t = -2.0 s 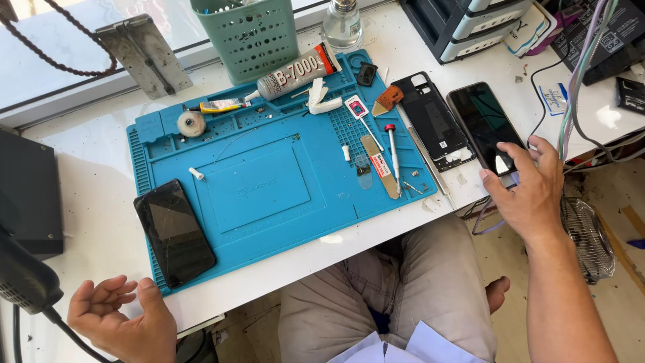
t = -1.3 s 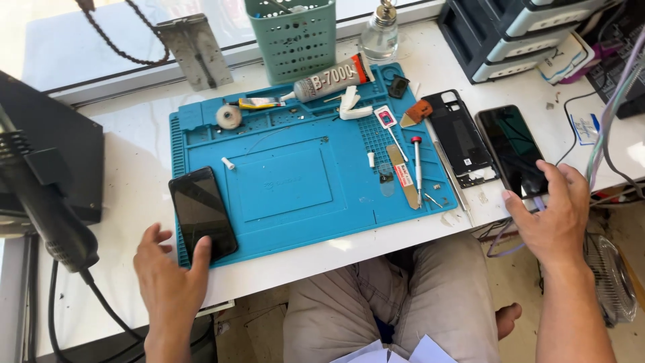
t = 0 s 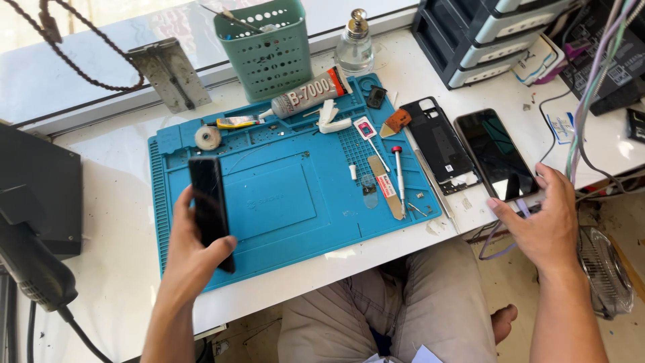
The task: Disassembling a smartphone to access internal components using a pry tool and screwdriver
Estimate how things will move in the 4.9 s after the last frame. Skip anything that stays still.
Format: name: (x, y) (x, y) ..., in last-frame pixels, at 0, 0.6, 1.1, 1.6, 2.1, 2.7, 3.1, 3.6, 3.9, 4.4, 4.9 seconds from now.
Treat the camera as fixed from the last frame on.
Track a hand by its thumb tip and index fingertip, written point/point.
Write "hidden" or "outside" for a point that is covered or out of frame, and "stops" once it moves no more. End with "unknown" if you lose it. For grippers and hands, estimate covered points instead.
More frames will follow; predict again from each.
black smartphone with cracked screen: (211, 212) (236, 173) (267, 193) (258, 197) (252, 202) (275, 223) (263, 226) (253, 171) (246, 169) (253, 171) (246, 168)
left hand: (231, 239)/(199, 182) (236, 190)/(258, 141) (273, 187)/(277, 171) (265, 180)/(263, 176) (245, 175)/(257, 178) (262, 180)/(290, 195) (250, 187)/(289, 208) (261, 177)/(271, 178) (265, 178)/(266, 172) (271, 182)/(269, 173) (259, 181)/(264, 167)
right hand: (493, 202)/(540, 165) (328, 220)/(328, 192) (303, 218)/(299, 207) (283, 216)/(283, 198) (255, 213)/(253, 191) (260, 198)/(246, 153) (282, 201)/(275, 188) (280, 197)/(288, 188) (339, 167)/(337, 162) (394, 126)/(386, 110) (394, 120)/(397, 115)

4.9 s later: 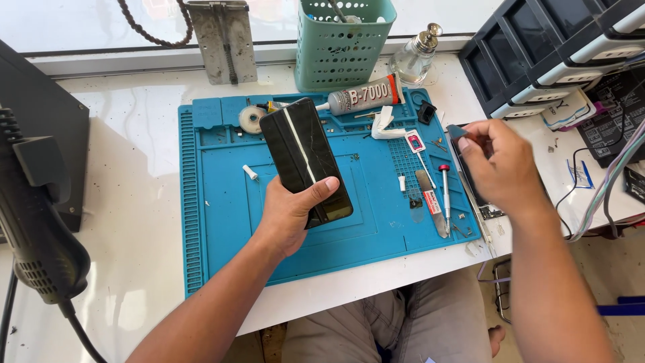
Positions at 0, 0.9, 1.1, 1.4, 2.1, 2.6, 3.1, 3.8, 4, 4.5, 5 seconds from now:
orange-handled pry tool: (461, 136) (379, 229) (379, 230) (379, 231) (367, 216) (365, 212) (364, 210) (362, 209) (359, 209) (366, 213) (367, 216)
left hand: (334, 181)/(324, 166) (348, 208)/(334, 187) (341, 204)/(338, 188) (343, 206)/(341, 191) (345, 196)/(339, 190) (345, 190)/(321, 187) (346, 190)/(321, 196) (346, 186)/(324, 196) (344, 186)/(323, 194) (333, 193)/(320, 183) (338, 196)/(332, 193)
right hand: (464, 142)/(464, 137) (369, 229)/(362, 214) (365, 231)/(358, 213) (365, 230)/(357, 216) (364, 219)/(357, 203) (360, 208)/(352, 196) (360, 205)/(352, 194) (363, 208)/(354, 197) (360, 210)/(352, 198) (364, 213)/(350, 204) (366, 216)/(352, 206)

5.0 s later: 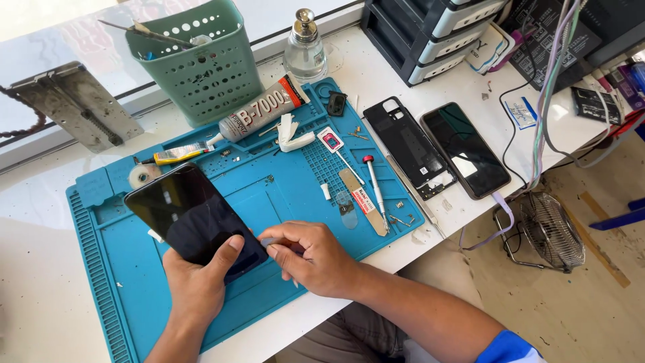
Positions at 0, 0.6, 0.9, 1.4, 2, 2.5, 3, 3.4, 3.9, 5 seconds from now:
left hand: (238, 235)/(235, 232) (228, 232)/(216, 218) (229, 231)/(221, 228) (225, 233)/(226, 225) (224, 233)/(224, 225) (225, 233)/(226, 229) (225, 233)/(226, 221) (228, 235)/(230, 226) (227, 239)/(230, 229) (232, 233)/(230, 241)
right hand: (270, 249)/(257, 241) (259, 245)/(249, 240) (261, 246)/(249, 237) (265, 250)/(260, 234) (265, 251)/(259, 232) (262, 252)/(253, 235) (267, 250)/(260, 237) (271, 251)/(261, 238) (266, 253)/(259, 244) (269, 238)/(259, 225)

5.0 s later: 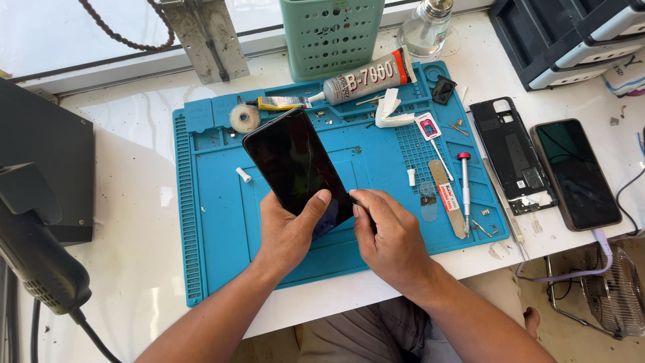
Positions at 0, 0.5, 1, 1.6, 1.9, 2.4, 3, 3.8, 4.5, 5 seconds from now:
orange-handled pry tool: (363, 210) (366, 207) (365, 209) (372, 197) (413, 147) (409, 137) stops
left hand: (326, 191)/(322, 197) (330, 184)/(320, 200) (334, 189)/(324, 201) (325, 188)/(318, 199) (329, 188)/(318, 202) (330, 190)/(318, 204) (329, 192)/(319, 206) (319, 188)/(318, 174) (328, 198)/(324, 201) (330, 198)/(322, 200)
right hand: (358, 205)/(350, 190) (360, 208)/(350, 196) (362, 203)/(351, 189) (379, 202)/(363, 187) (409, 150)/(404, 134) (457, 134)/(448, 122) (449, 132)/(453, 134) (360, 215)/(353, 189) (339, 225)/(338, 215) (349, 216)/(352, 223)

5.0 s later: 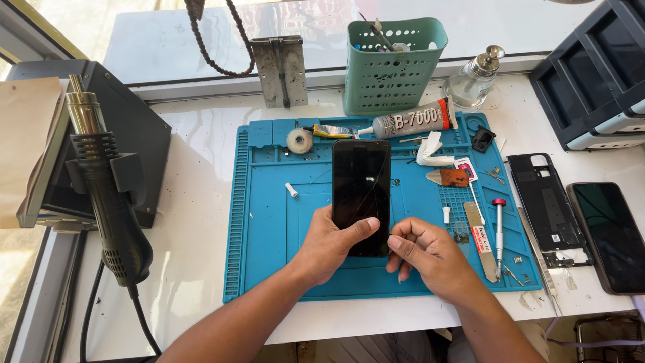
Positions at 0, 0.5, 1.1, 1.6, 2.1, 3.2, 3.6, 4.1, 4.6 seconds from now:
left hand: (376, 220)/(368, 222) (378, 222)/(373, 225) (380, 221)/(379, 215) (377, 220)/(373, 219) (375, 219)/(375, 212) (374, 219)/(375, 206) (374, 217)/(373, 206) stops
right hand: (390, 240)/(390, 248) (395, 241)/(396, 251) (399, 241)/(391, 233) (401, 237)/(390, 232) (405, 237)/(389, 229) (409, 235)/(391, 228) (411, 235)/(394, 226) stops

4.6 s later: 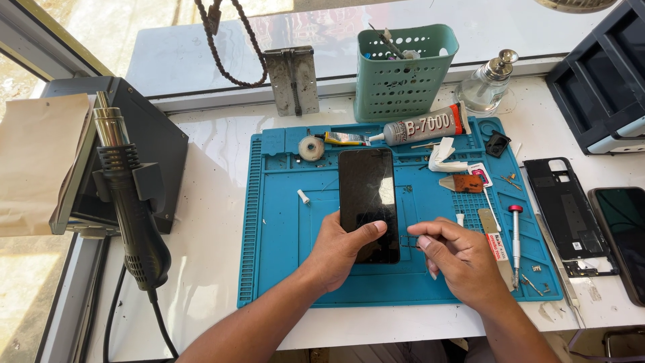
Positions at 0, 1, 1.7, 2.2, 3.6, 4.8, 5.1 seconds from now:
black smartphone with cracked screen: (369, 206) (306, 175) (351, 190) (359, 196) (361, 200) (382, 210) (391, 225)
small black SIM tray: (414, 241) (378, 176) (387, 175) (387, 175) (387, 175) hidden hidden
left hand: (384, 224)/(381, 212) (331, 180)/(324, 185) (377, 217)/(369, 205) (381, 226)/(374, 216) (391, 232)/(380, 221) (389, 241)/(382, 215) (399, 258)/(395, 227)
right hand: (424, 239)/(409, 229) (390, 177)/(389, 177) (398, 239)/(392, 233) (399, 249)/(394, 245) (403, 245)/(392, 236) (408, 241)/(413, 201) (422, 234)/(429, 190)

